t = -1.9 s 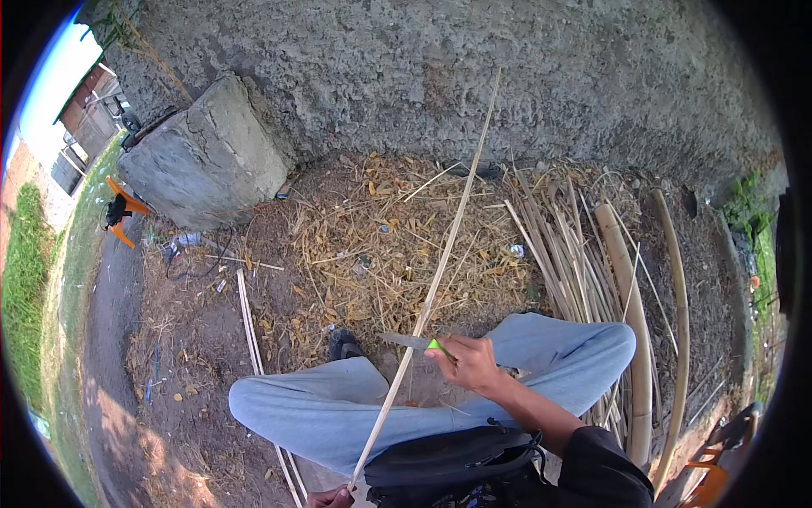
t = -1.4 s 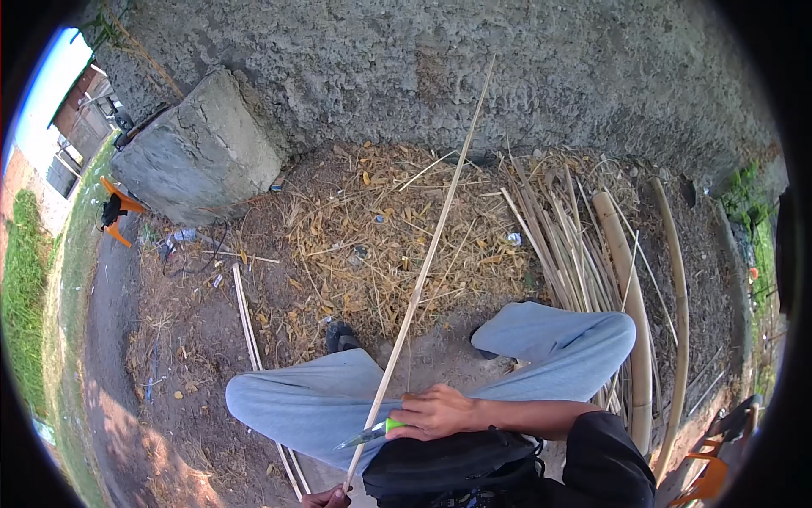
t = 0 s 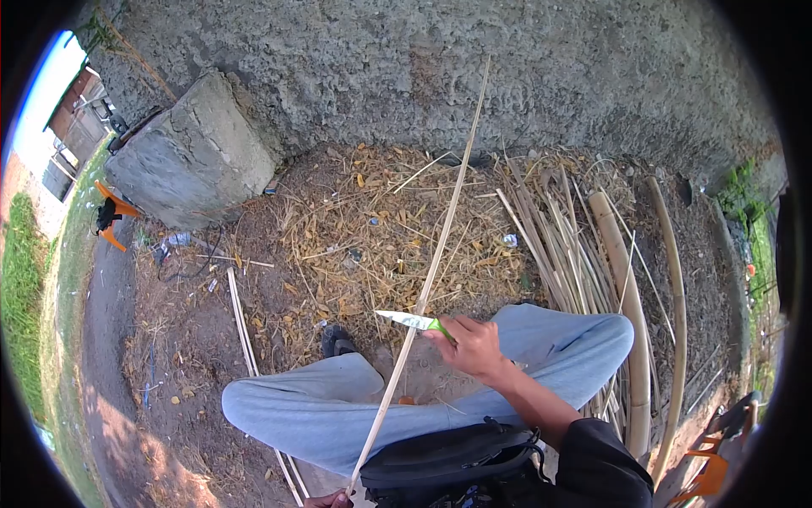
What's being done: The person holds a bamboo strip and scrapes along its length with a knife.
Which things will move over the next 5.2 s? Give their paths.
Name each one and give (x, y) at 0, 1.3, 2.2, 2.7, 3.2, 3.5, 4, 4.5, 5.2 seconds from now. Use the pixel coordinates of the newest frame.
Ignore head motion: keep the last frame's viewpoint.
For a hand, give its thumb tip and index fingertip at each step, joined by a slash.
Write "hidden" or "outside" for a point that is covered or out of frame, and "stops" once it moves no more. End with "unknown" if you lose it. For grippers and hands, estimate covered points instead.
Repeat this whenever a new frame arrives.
long thin bamboo strip: (429, 282) (427, 274) (422, 289) (437, 286) (443, 278) (441, 277) (442, 267) (436, 262) (454, 278)
green-handled knife: (429, 324) (437, 292) (434, 293) (441, 299) (436, 306) (436, 304) (415, 364) (425, 349) (522, 240)
left hand: (342, 496)/(352, 499) (336, 484)/(347, 498) (331, 413)/(309, 402) (396, 349)/(392, 344) (368, 330)/(329, 309) (398, 355)/(377, 341) (379, 388)/(392, 394) (380, 400)/(393, 409) (361, 432)/(372, 444)
right hand: (425, 340)/(439, 330) (423, 308)/(422, 311) (407, 309)/(407, 314) (413, 315)/(413, 321) (412, 320)/(409, 321) (417, 315)/(415, 315) (421, 374)/(422, 354) (426, 356)/(433, 345) (523, 241)/(512, 246)

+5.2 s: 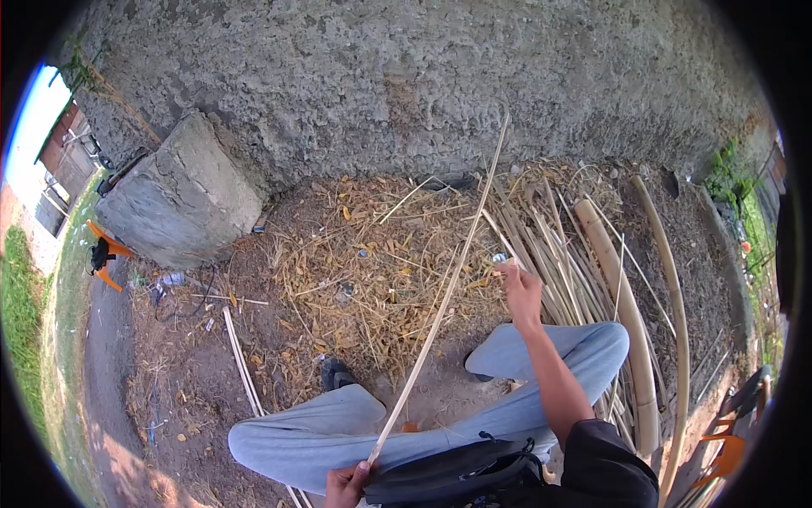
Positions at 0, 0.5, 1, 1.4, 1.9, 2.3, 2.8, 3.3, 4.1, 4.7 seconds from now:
long thin bamboo strip: (443, 309) (403, 309) (402, 287) (412, 286) (432, 298) (435, 313) (431, 312) (423, 288) (444, 313) (446, 324)
green-handled knife: (506, 264) (449, 367) (403, 400) (410, 398) (435, 356) (459, 313) (455, 331) (400, 405) (458, 305) (497, 262)
left hand: (364, 463)/(376, 472) (364, 428)/(378, 434) (370, 422)/(387, 429) (377, 424)/(391, 431) (383, 435)/(393, 439) (374, 454)/(382, 468) (369, 455)/(379, 459) (376, 437)/(388, 441) (375, 459)/(383, 466) (363, 479)/(370, 485)
right hand: (507, 266)/(497, 271) (443, 370)/(457, 376) (404, 410)/(411, 395) (411, 408)/(421, 394) (430, 363)/(442, 357) (452, 322)/(462, 320) (453, 338)/(457, 336) (404, 416)/(411, 400) (451, 317)/(460, 315) (490, 265)/(497, 277)

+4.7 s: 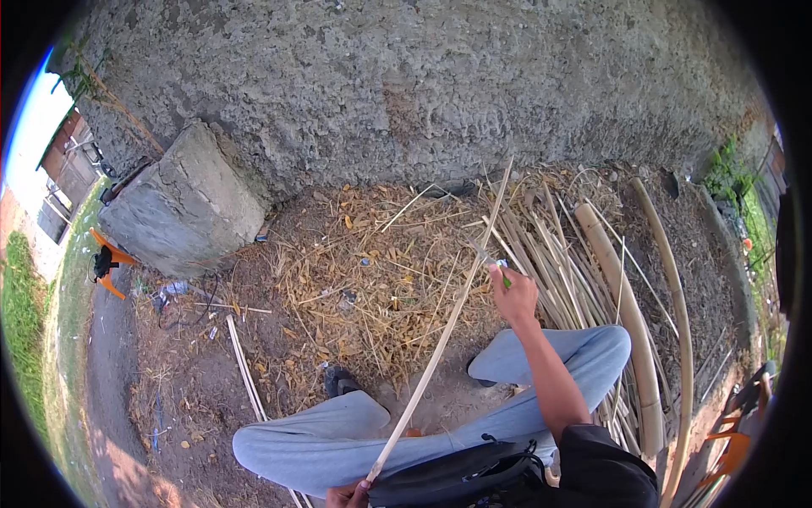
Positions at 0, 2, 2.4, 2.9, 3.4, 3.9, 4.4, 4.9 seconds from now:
long thin bamboo strip: (448, 330) (410, 343) (393, 313) (395, 287) (408, 294) (443, 329) (407, 297) (394, 291)
green-handled knife: (497, 268) (494, 250) (410, 394) (395, 423) (415, 361) (509, 254) (420, 376) (388, 410)
left hand: (366, 484)/(374, 490) outside/(336, 506) (359, 480)/(370, 487) (369, 459)/(373, 480) (367, 472)/(376, 486) (364, 497)/outside (363, 464)/(362, 457) (363, 446)/(370, 441)
right hand: (491, 272)/(497, 282) (499, 252)/(484, 274) (413, 402)/(416, 394) (399, 427)/(408, 414) (415, 364)/(427, 358) (503, 260)/(498, 277) (425, 378)/(430, 376) (390, 421)/(398, 411)

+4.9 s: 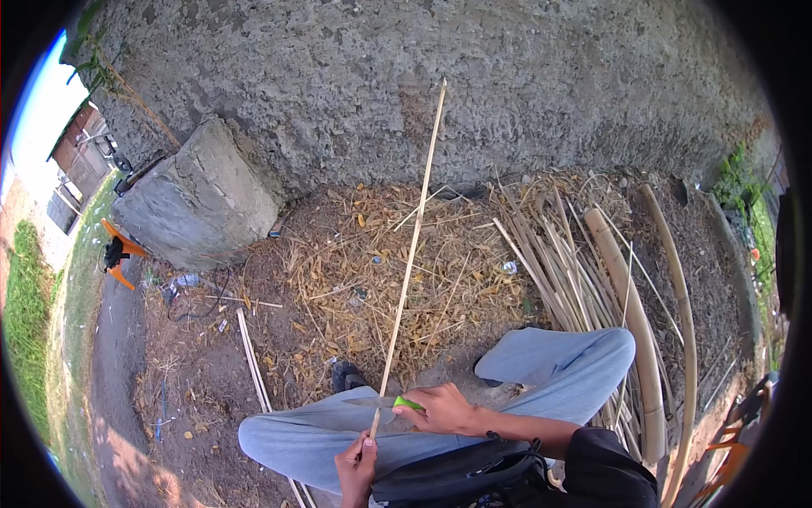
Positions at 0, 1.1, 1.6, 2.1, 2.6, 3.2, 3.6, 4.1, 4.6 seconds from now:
long thin bamboo strip: (406, 286) (419, 286) (423, 308) (437, 318) (399, 291) (407, 306) (411, 317) (398, 304) (390, 297)
green-handled knife: (396, 401) (409, 400) (440, 337) (467, 298) (401, 405) (413, 359) (428, 316) (409, 366) (392, 415)
left hand: (369, 437)/(376, 433) (380, 432)/(392, 434) (376, 453)/(384, 471) (370, 475)/(382, 478) (373, 456)/(387, 466) (379, 470)/(389, 467) (374, 479)/(385, 480) (369, 458)/(383, 475) (370, 450)/(379, 468)
right hand: (398, 412)/(406, 404) (410, 408)/(420, 395) (437, 342)/(447, 342) (461, 299)/(467, 306) (404, 413)/(410, 400) (412, 369)/(423, 359) (427, 322)/(435, 317) (411, 372)/(416, 366) (396, 423)/(404, 409)

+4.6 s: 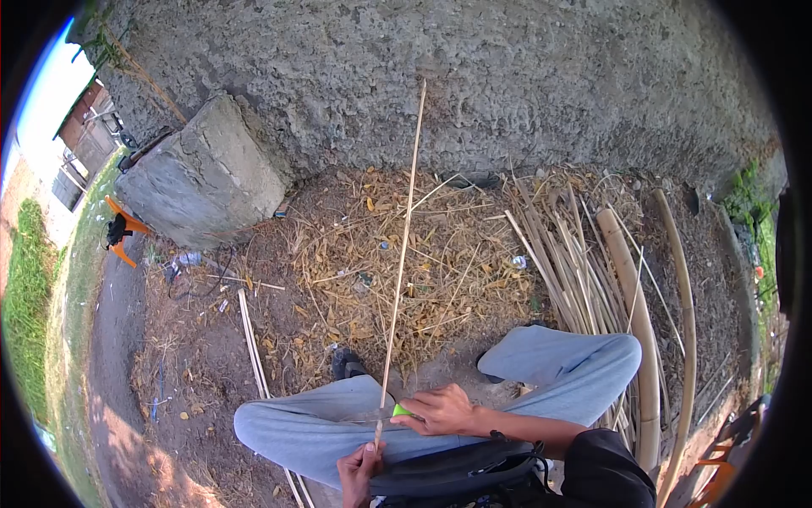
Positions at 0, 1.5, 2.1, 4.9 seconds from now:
long thin bamboo strip: (398, 287) (413, 297) (437, 309) hidden
green-handled knife: (393, 411) (405, 403) (465, 291) hidden
left hand: (369, 446)/(376, 464) (368, 465)/(379, 466) (368, 481)/(378, 491) unknown
right hand: (397, 420)/(406, 406) (409, 410)/(416, 399) (454, 304)/(464, 302) unknown

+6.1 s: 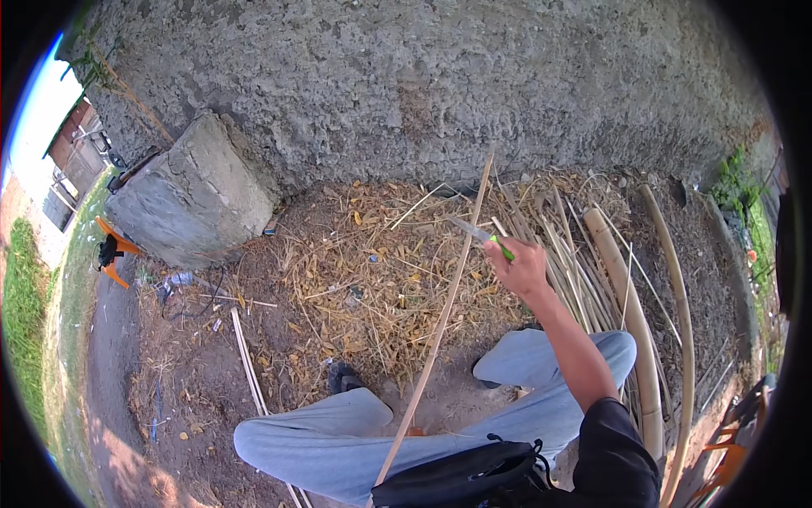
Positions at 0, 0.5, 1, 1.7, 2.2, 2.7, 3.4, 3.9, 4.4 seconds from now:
long thin bamboo strip: hidden hidden (404, 344) (410, 345) (415, 342) (414, 342) (428, 354) (427, 342) (425, 331)
green-handled knife: hidden hidden (455, 308) (437, 309) (427, 327) (420, 330) (470, 269) (467, 260) (464, 249)

